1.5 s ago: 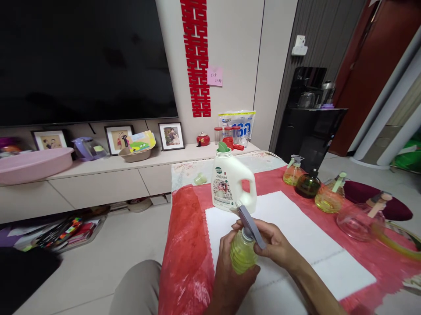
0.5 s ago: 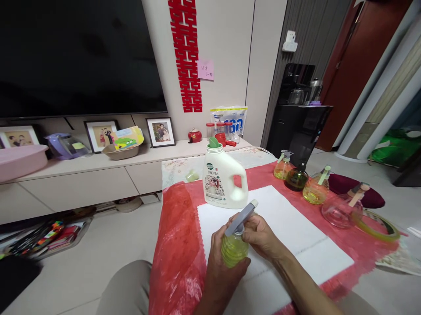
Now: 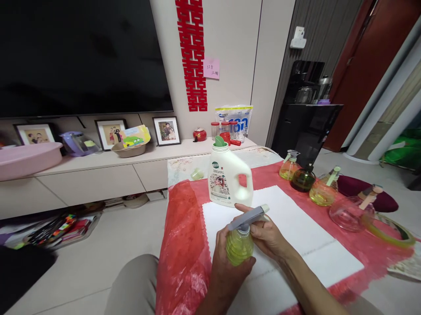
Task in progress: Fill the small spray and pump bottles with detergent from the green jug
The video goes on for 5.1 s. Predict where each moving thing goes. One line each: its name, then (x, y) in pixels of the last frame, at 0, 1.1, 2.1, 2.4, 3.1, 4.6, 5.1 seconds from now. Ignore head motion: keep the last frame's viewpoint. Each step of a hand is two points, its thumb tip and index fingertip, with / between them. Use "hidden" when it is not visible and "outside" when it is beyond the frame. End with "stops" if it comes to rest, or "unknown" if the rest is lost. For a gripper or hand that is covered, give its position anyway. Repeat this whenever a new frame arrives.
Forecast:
right hand: (250, 227)/(236, 207) (251, 232)/(237, 206) (252, 239)/(238, 200) (247, 237)/(238, 202) (250, 234)/(246, 192) (249, 243)/(235, 217) (249, 231)/(237, 211)

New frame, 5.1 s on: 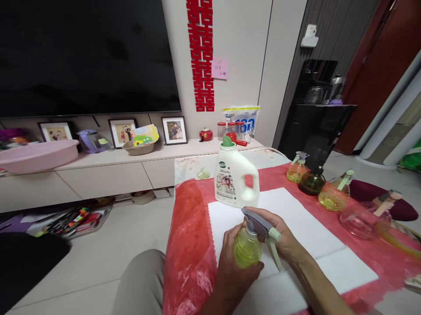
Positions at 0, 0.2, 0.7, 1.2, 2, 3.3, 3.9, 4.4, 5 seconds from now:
gray spray head with green trigger: (259, 225) (258, 223) (255, 223) (254, 221) (256, 220) (254, 217) (258, 217) (256, 217) (252, 213)
right hand: (255, 231)/(244, 211) (257, 233)/(244, 208) (256, 239)/(245, 199) (258, 237)/(247, 198) (255, 239)/(246, 199) (258, 233)/(249, 197) (258, 234)/(256, 191) (257, 234)/(259, 190) (270, 227)/(253, 198)

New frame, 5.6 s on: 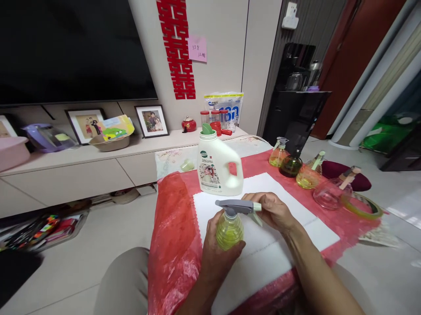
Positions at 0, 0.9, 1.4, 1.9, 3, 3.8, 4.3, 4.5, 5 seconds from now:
yellow ribbed spray bottle: (229, 232) (230, 233) (229, 234) (227, 234) (283, 184) (284, 179) (286, 179) stops
gray spray head with green trigger: (237, 207) (236, 215) (229, 209) (227, 210) (296, 159) (294, 156) stops
left hand: (238, 240)/(224, 212) (240, 243)/(226, 213) (241, 243)/(230, 216) (247, 244)/(224, 213) (238, 244)/(228, 216) stops
right hand: (260, 199)/(248, 209) (240, 220)/(227, 189) (240, 220)/(230, 185) (235, 229)/(222, 205) (286, 169)/(289, 163) (279, 181)/(289, 163) (279, 182)/(291, 166) (275, 178)/(298, 165) unknown

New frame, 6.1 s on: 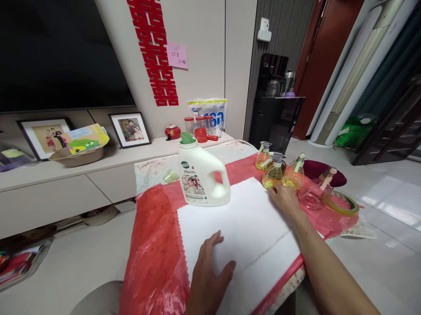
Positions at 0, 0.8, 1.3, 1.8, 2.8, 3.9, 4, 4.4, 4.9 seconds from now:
pale green detergent jug: (200, 174) (200, 174) (200, 174) (200, 174) (200, 174) (200, 174) (200, 175) (210, 171) (226, 191)
left hand: (227, 261)/(218, 235) (227, 273)/(238, 258) (198, 313)/(209, 295) (190, 291)/(207, 278) (186, 251)/(183, 219) (210, 239)/(220, 231) (210, 239)/(220, 231) (207, 239)/(216, 228) (201, 243)/(215, 238)
right hand: (269, 189)/(275, 190) (248, 217)/(244, 211) (253, 208)/(249, 199) (225, 230)/(224, 231) (242, 222)/(240, 199) (228, 185)/(232, 171) (221, 179)/(226, 165) (225, 164)/(227, 167) (241, 179)/(241, 182)

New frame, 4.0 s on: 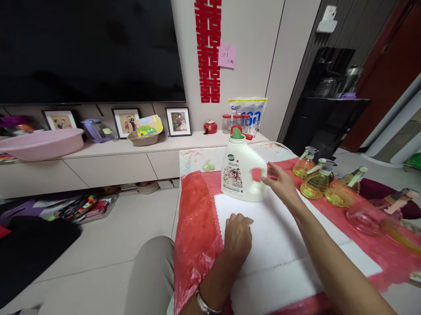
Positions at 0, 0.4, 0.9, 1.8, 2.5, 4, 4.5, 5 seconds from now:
pale green detergent jug: (241, 169) (251, 166) (268, 188) stops
clear pink spray bottle: (368, 217) (368, 217) (368, 217) (371, 218) hidden (268, 291) (269, 284) (270, 265)
gray spray head with pink trigger: (400, 199) (400, 199) (400, 199) (398, 199) hidden (247, 226) (245, 227) (241, 217)
left hand: (243, 228)/(253, 224) (241, 227)/(249, 220) (236, 228)/(250, 228) (245, 233)/(256, 235) (247, 235)/(260, 239) (259, 262)/(261, 235) (257, 246)/(260, 233) (253, 229)/(253, 220)
right hand: (261, 177)/(266, 164) (266, 163)/(266, 166) (282, 180)/(281, 184) (365, 218)/(406, 212) unknown

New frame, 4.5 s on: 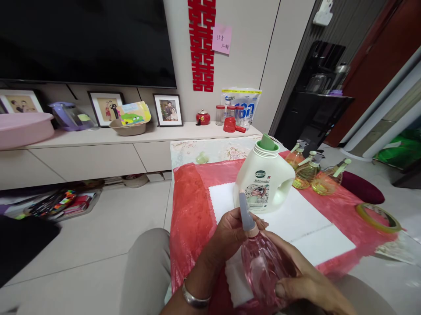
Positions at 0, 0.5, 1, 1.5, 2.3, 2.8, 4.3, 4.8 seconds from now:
clear pink spray bottle: (264, 267) (265, 249) (266, 248) (265, 244) (289, 246) (303, 244) (310, 140) (308, 136)
gray spray head with pink trigger: (247, 216) (243, 206) (246, 203) (239, 202) (213, 194) (215, 191) (222, 194) (221, 195)
left hand: (255, 234)/(257, 222) (252, 218)/(250, 210) (249, 217)/(254, 205) (246, 217)/(246, 204) (213, 196)/(212, 188) (219, 194)/(217, 189) (233, 209)/(226, 202) (232, 210)/(225, 201)
right hand: (282, 291)/(254, 226) (263, 265)/(260, 218) (263, 263)/(260, 217) (260, 261)/(261, 217) (283, 259)/(285, 221) (298, 250)/(299, 218) (304, 159)/(305, 124) (305, 153)/(302, 118)

